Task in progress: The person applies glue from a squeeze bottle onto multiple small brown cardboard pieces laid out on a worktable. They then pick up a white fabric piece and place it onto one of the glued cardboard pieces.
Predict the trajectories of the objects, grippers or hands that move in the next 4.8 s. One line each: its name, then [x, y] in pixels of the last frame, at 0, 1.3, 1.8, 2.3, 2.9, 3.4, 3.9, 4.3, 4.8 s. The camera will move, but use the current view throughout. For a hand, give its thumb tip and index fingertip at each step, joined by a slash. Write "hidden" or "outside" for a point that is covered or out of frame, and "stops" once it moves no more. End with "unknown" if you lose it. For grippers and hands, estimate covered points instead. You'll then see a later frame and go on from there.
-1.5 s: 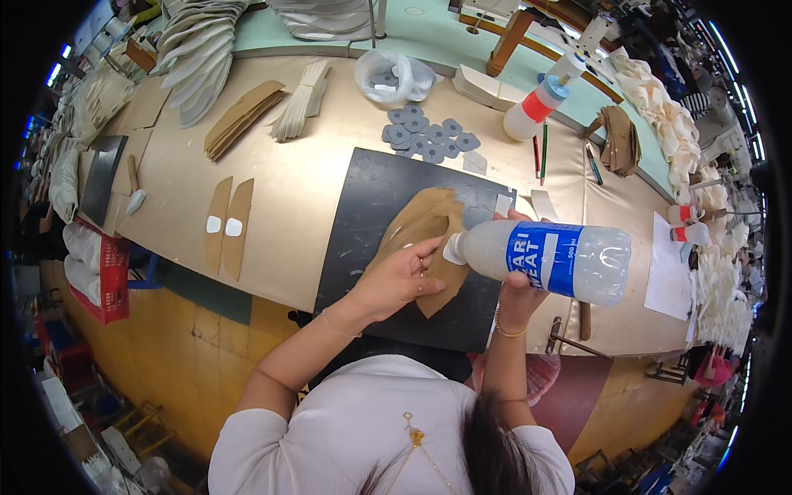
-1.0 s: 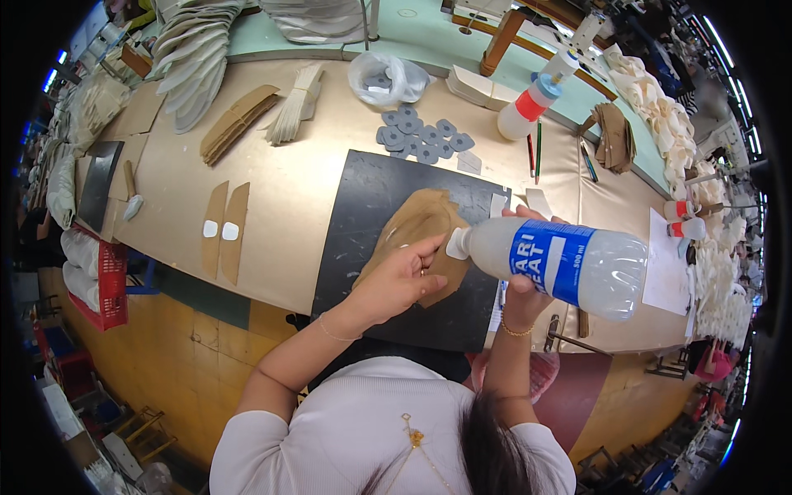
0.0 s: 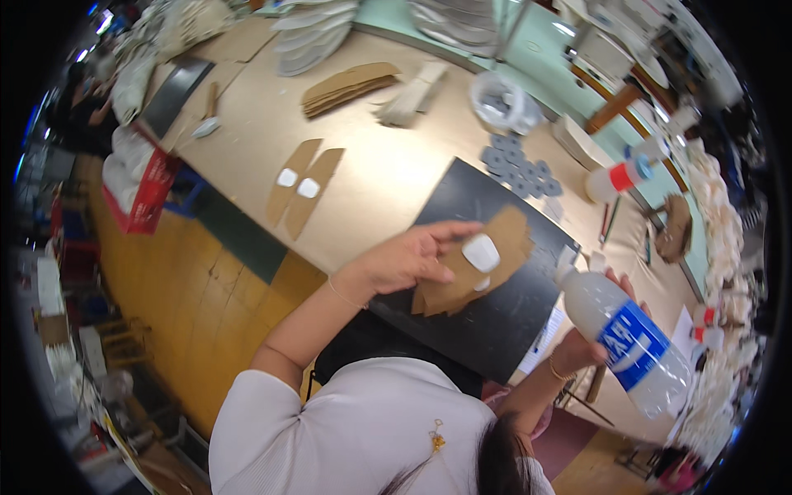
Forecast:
clear plastic glue bottle with blue label: [625, 338] [621, 337] [619, 334] [591, 322] [597, 325] [615, 310] [610, 326] [634, 316] [626, 308]
brown cardboard piece with white patch: [480, 254] [330, 210] stops
brown cardboard piece with white patch: [480, 283] [480, 283] [482, 278] [500, 288] [516, 279] [523, 272] [516, 264] [417, 203] [361, 225]
left hand: [456, 281]/[482, 227] [457, 293]/[453, 269] [455, 293]/[449, 278] [487, 307]/[499, 282] [501, 306]/[520, 271] [506, 301]/[524, 264] [494, 293]/[513, 258] [406, 219]/[413, 187] [345, 248]/[331, 221]
right hand: [596, 353]/[644, 297] [601, 360]/[634, 297] [600, 349]/[629, 293] [556, 345]/[596, 282] [541, 352]/[606, 278] [567, 337]/[622, 264] [550, 354]/[627, 281] [618, 342]/[645, 275] [606, 333]/[628, 264]

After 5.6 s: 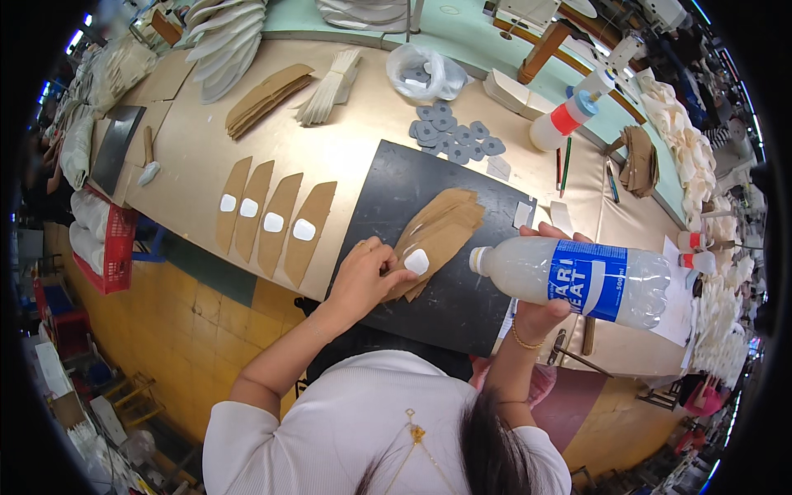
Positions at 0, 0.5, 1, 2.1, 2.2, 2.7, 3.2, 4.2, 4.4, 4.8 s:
clear plastic glue bottle with blue label: [579, 277] [576, 286] [599, 301] [578, 304] [577, 301] [601, 283] [610, 281] [604, 282] [596, 277] [597, 281]
brown cardboard piece with white patch: [417, 261] [456, 247] [493, 241] [480, 234] [483, 228] [474, 239] [352, 133] [341, 155] stops
left hand: [409, 277]/[391, 269] [452, 270]/[462, 234] [485, 275]/[496, 237] [475, 277]/[492, 232] [475, 274]/[494, 230] [458, 267]/[474, 217] [344, 145]/[336, 122] [418, 271]/[401, 246] [413, 273]/[390, 256] [401, 280]/[385, 261]
right hand: [559, 307]/[581, 229] [556, 317]/[581, 238] [562, 325]/[614, 251] [509, 342]/[584, 238] [507, 344]/[584, 244] [551, 297]/[617, 228] [578, 301]/[618, 228] [577, 304]/[605, 234] [572, 304]/[597, 231] [573, 304]/[596, 234]

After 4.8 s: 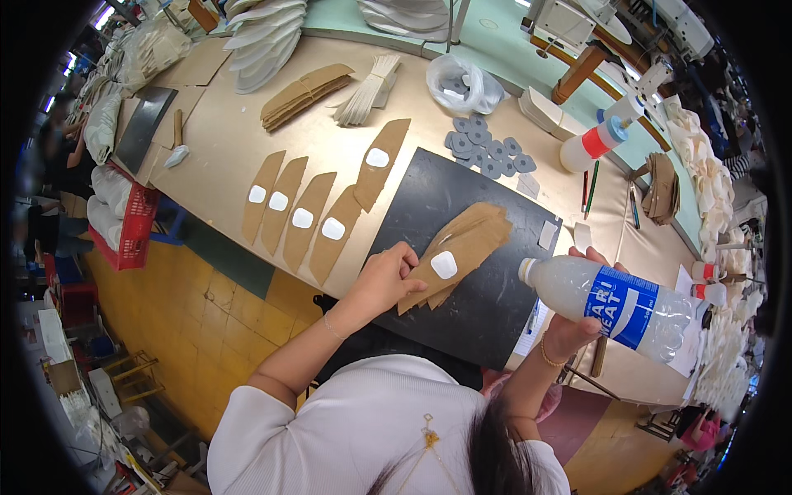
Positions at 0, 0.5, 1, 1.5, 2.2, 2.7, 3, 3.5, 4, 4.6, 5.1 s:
clear plastic glue bottle with blue label: [615, 304] [606, 302] [591, 300] [597, 299] [626, 302] [614, 298] [610, 298] [607, 296] [615, 294] [605, 286] [596, 304]
brown cardboard piece with white patch: [443, 265] [465, 261] [498, 262] [498, 261] [423, 143] [353, 143] [346, 147] [346, 154] stops
bundle of cream fabric strips: [368, 90] [368, 90] [368, 90] [368, 90] [368, 90] [368, 90] [368, 90] [369, 90] [401, 44] [400, 63] [400, 63]
left hand: [424, 287]/[411, 267] [446, 290]/[455, 248] [473, 307]/[496, 254] [477, 306]/[498, 250] [402, 188]/[415, 131] [339, 162]/[339, 139] [335, 169]/[336, 150] [356, 130]/[337, 109] [383, 63]/[379, 50] [431, 202]/[427, 193] [435, 274]/[436, 250]
right hand: [592, 324]/[618, 259] [583, 326]/[610, 257] [544, 324]/[599, 252] [544, 331]/[606, 247] [595, 313]/[633, 258] [581, 314]/[621, 253] [579, 316]/[617, 251] [578, 315]/[612, 251] [597, 309]/[620, 259] [590, 305]/[609, 248] [576, 324]/[601, 262]

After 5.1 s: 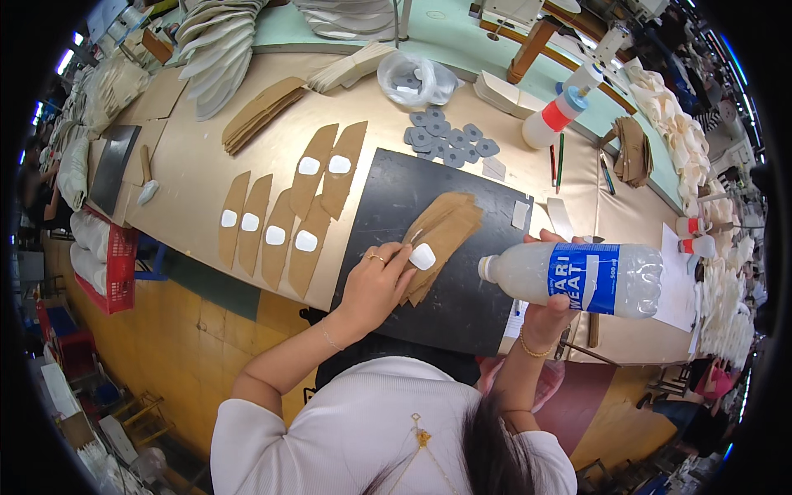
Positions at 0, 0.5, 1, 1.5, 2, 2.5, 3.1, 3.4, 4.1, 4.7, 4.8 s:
clear plastic glue bottle with blue label: [577, 276] [568, 276] [583, 285] [584, 290] [584, 284] [590, 277] [608, 276] [598, 272] [594, 279] [554, 283] [549, 289]
brown cardboard piece with white patch: [422, 256] [433, 257] [484, 249] [485, 248] [484, 245] [484, 257] [286, 144] [284, 159] stops
brown cardboard piece with white patch: hidden hidden [413, 257] [413, 257] [413, 257] [413, 257] [413, 257] [413, 257] [416, 260] [431, 266] [441, 265]
left hand: [412, 271]/[410, 247] [423, 283]/[427, 258] [475, 287]/[488, 251] [476, 287]/[492, 248] [474, 287]/[491, 247] [471, 294]/[487, 243] [279, 159]/[273, 141] [273, 183]/[255, 160] [412, 278]/[400, 249] [437, 283]/[442, 255] [444, 291]/[451, 253]
right hand: [558, 300]/[577, 234] [543, 303]/[567, 233] [540, 315]/[592, 236] [530, 324]/[596, 234] [517, 321]/[589, 232] [536, 303]/[609, 234] [578, 294]/[611, 230] [570, 290]/[603, 227] [570, 301]/[596, 236] [507, 317]/[557, 233] [493, 328]/[552, 238]

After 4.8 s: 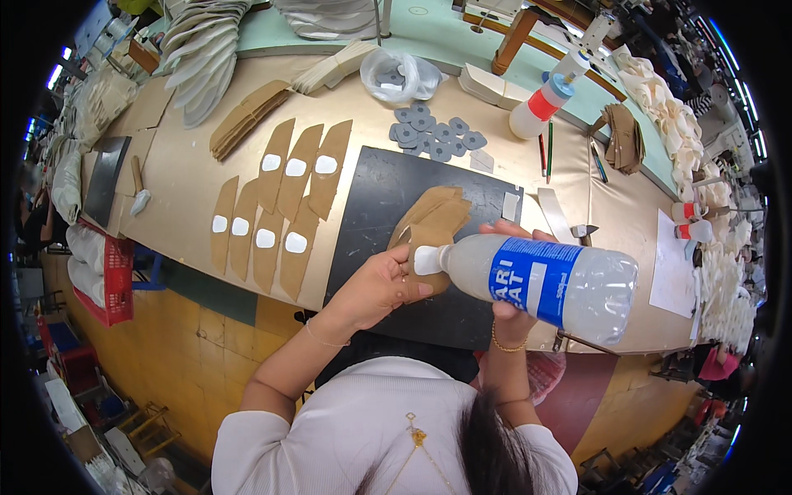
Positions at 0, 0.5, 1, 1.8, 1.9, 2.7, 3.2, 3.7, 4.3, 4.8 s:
clear plastic glue bottle with blue label: [540, 280] [552, 279] [539, 292] [559, 250] [560, 247] [567, 261] [559, 258] [561, 262] [592, 284] [580, 280]
brown cardboard piece with white patch: [427, 260] [438, 253] [436, 239] [248, 155] [252, 158] [247, 162] stops
brown cardboard piece with white patch: hidden [415, 243] [415, 243] [415, 243] [415, 243] [415, 243] [419, 245] [431, 243] [486, 242] [471, 227]
left hand: [433, 286]/[440, 248] [439, 290]/[454, 249] [440, 279]/[451, 232] [241, 170]/[243, 151] [242, 173]/[243, 157] [415, 262]/[398, 243] [412, 261]/[393, 252] [424, 261]/[424, 236] [479, 277]/[482, 227] [465, 265]/[467, 217]
right hand: [482, 322]/[540, 227] [484, 327]/[552, 219] [474, 338]/[541, 226] [518, 278]/[563, 203] [520, 274]/[561, 201] [539, 287]/[569, 213] [534, 285]/[561, 213] [531, 288]/[561, 216] [544, 312]/[600, 221] [512, 325]/[588, 218]

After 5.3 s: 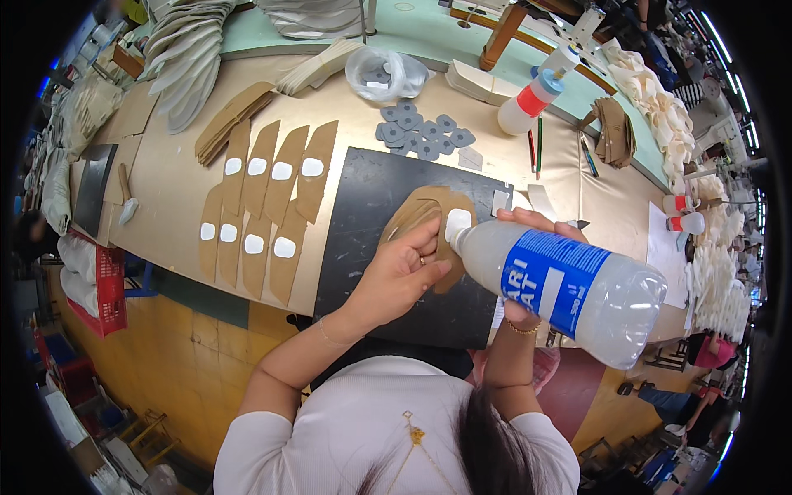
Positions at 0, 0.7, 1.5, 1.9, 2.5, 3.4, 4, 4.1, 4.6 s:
clear plastic glue bottle with blue label: [559, 281] [589, 258] [559, 247] [572, 267] [567, 266] [532, 274] [540, 271] [547, 263] [554, 260]
brown cardboard piece with white patch: [458, 226] [225, 125] [204, 163] stops
brown cardboard piece with white patch: [403, 250] [403, 250] [403, 250] [403, 250] [407, 255] [434, 251] [444, 244] stops
left hand: [453, 267]/[454, 216] [225, 154]/[228, 115] [291, 197]/[287, 182] [399, 260]/[387, 243] [404, 270]/[383, 269] [427, 275]/[432, 234] [437, 274]/[438, 224] [440, 275]/[441, 225] [422, 277]/[433, 230]
right hand: [489, 328]/[562, 226] [557, 277]/[594, 209] [523, 275]/[566, 196] [541, 291]/[579, 218] [537, 290]/[570, 217] [485, 309]/[536, 223] [487, 304]/[545, 214] [486, 299]/[547, 211] [501, 283]/[563, 213]

